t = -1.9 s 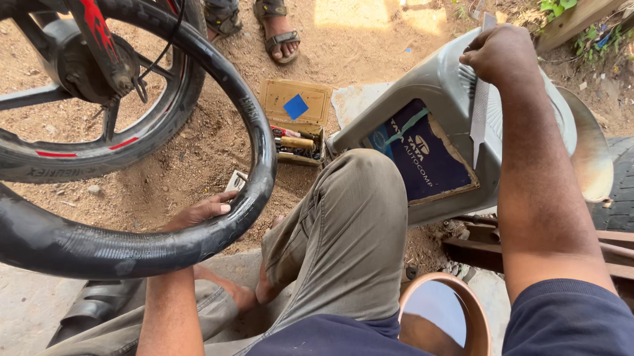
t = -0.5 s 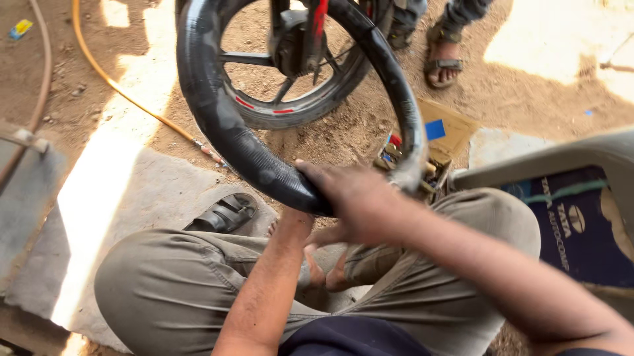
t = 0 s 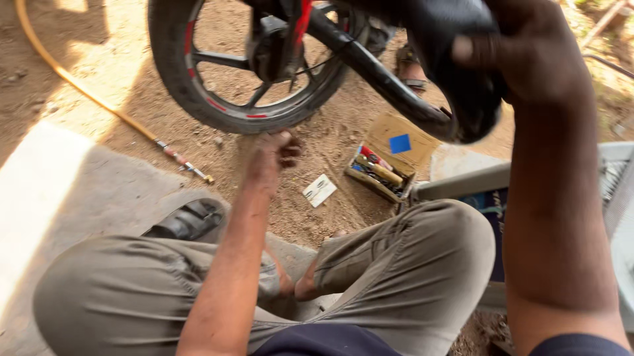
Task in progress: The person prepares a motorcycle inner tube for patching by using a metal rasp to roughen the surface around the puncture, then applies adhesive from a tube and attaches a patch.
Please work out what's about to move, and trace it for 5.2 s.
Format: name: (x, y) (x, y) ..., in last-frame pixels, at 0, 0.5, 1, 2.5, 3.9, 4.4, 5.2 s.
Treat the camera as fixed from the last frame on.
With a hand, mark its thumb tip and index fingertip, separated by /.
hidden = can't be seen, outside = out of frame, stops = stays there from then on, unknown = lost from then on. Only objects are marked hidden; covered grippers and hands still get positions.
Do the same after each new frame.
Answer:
black rubber inner tube: (461, 89) (385, 100) (396, 96) (328, 142) (325, 121) (304, 106) (299, 96)
small thin wooden stick: hidden hidden hidden hidden (274, 147) (259, 140) (260, 146)
left hand: (287, 133)/(293, 135) (340, 147)/(388, 197) (234, 130)/(259, 130) (242, 124)/(246, 124) (266, 142)/(273, 156) (240, 114)/(250, 117) (245, 125)/(255, 129)
right hand: (454, 51)/(454, 6) outside (416, 118)/(442, 65) (318, 213)/(316, 187) (309, 183)/(317, 173) (286, 177)/(290, 158) (280, 154)/(289, 158)

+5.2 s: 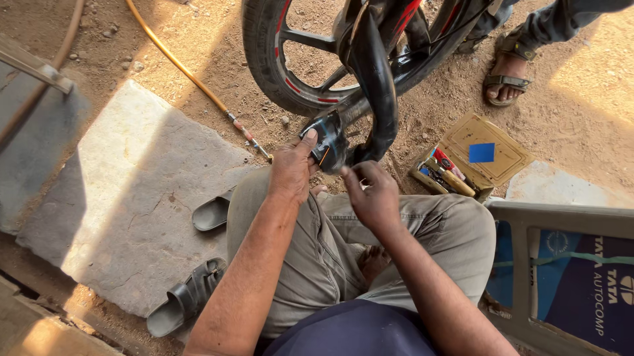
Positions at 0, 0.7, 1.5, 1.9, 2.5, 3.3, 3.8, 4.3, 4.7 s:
black rubber inner tube: (376, 109) (369, 109) (374, 101) (372, 97) (371, 104) (376, 108) (376, 104) (365, 118) (356, 112)
long flat metal rasp: hidden hidden hidden hidden hidden outside outside (509, 213) (346, 171)
small thin wooden stick: (324, 155) (356, 167) hidden hidden hidden hidden hidden hidden hidden
left hand: (313, 132)/(321, 136) (315, 135)/(321, 132) (333, 161)/(332, 130) (333, 154)/(333, 146) (327, 160)/(333, 129) (319, 151)/(327, 115) (331, 154)/(335, 116) (329, 167)/(328, 153) (319, 172)/(317, 151)
right hand: (345, 169)/(352, 174) (362, 181)/(362, 194) (341, 122)/(320, 98) (291, 121)/(285, 98) (420, 101)/(429, 86) outside outside (625, 260)/(603, 260) (376, 231)/(376, 211)

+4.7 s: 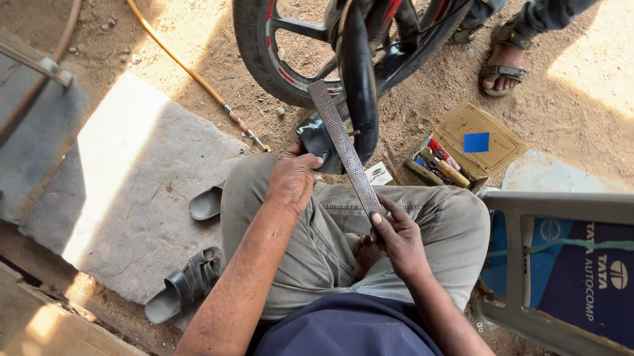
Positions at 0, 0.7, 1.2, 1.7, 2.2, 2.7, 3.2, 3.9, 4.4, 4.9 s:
black rubber inner tube: (361, 99) (355, 84) (354, 91) (354, 90) (355, 91) (354, 84) (360, 85) (354, 88) (351, 88) (361, 83)
long flat metal rasp: (349, 158) (327, 77) (323, 82) (320, 100) (333, 148) (348, 181) (359, 194) (336, 139) (349, 180) (360, 191)
left hand: (322, 160)/(320, 138) (321, 155)/(322, 136) (324, 155)/(327, 137) (324, 155)/(326, 139) (327, 158)/(327, 145) (329, 160)/(331, 146) (330, 161)/(332, 146) (330, 160)/(334, 143) (330, 164)/(332, 147) (333, 167)/(334, 155)
right hand: (378, 218)/(379, 199) (355, 170)/(362, 146) (349, 171)/(357, 147) (347, 178)/(354, 153) (357, 212)/(362, 188) (370, 234)/(374, 209) (383, 248)/(386, 223) (357, 202)/(362, 179) (370, 231)/(374, 208) (384, 244)/(387, 220)

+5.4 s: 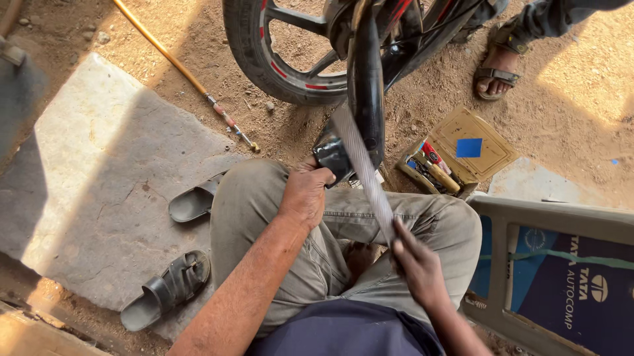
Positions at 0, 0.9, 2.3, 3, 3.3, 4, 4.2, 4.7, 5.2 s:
long flat metal rasp: (367, 180) (340, 89) (362, 172) (361, 198) (343, 79) (358, 139) (353, 197) (360, 203) (363, 177)
left hand: (334, 175)/(336, 164) (335, 175)/(342, 165) (331, 169)/(334, 157) (333, 168)/(329, 154) (332, 172)/(334, 159) (328, 167)/(327, 155) (329, 167)/(327, 156) (331, 165)/(329, 152) (329, 165)/(325, 151)
right hand: (392, 242)/(394, 216) (357, 182)/(363, 158) (384, 234)/(387, 208) (386, 250)/(387, 225) (358, 170)/(363, 145) (378, 211)/(382, 184) (374, 249)/(375, 221) (382, 253)/(384, 226) (385, 235)/(387, 210)

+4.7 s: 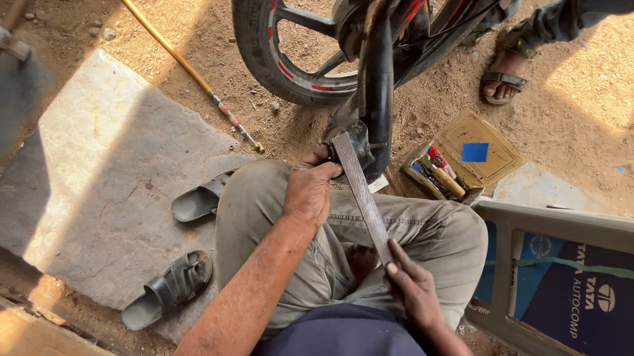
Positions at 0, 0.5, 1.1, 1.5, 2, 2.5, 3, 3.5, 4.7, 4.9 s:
long flat metal rasp: (366, 206) (369, 180) (362, 187) (350, 84) (341, 88) (341, 137) (353, 181) (361, 208) (369, 196) (346, 147)
right hand: (387, 256)/(389, 230) (390, 239)/(392, 213) (388, 247)/(391, 221) (366, 176)/(372, 150) (356, 177)/(362, 150) (358, 209)/(362, 183) (372, 239)/(374, 212) (381, 258)/(383, 232) (389, 254)/(392, 227) (362, 222)/(365, 195)

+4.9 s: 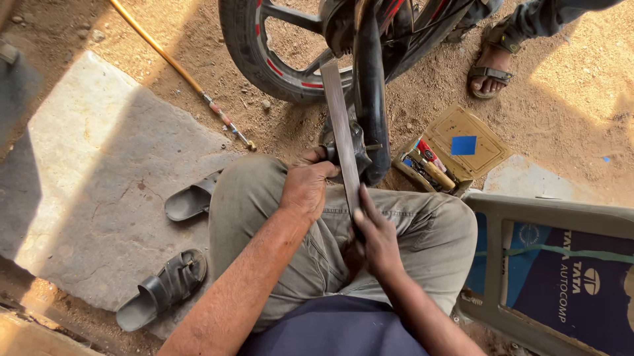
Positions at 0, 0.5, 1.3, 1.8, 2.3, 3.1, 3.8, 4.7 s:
long flat metal rasp: (344, 143) (357, 189) (348, 86) (343, 111) (351, 165) (346, 87) (360, 137) (349, 161)
right hand: (360, 217)/(363, 191) (373, 245)/(374, 221) (359, 179)/(365, 154) (358, 193)/(363, 167) (367, 231)/(370, 206) (359, 174)/(364, 149) (378, 210)/(381, 186) (365, 226)/(369, 201)

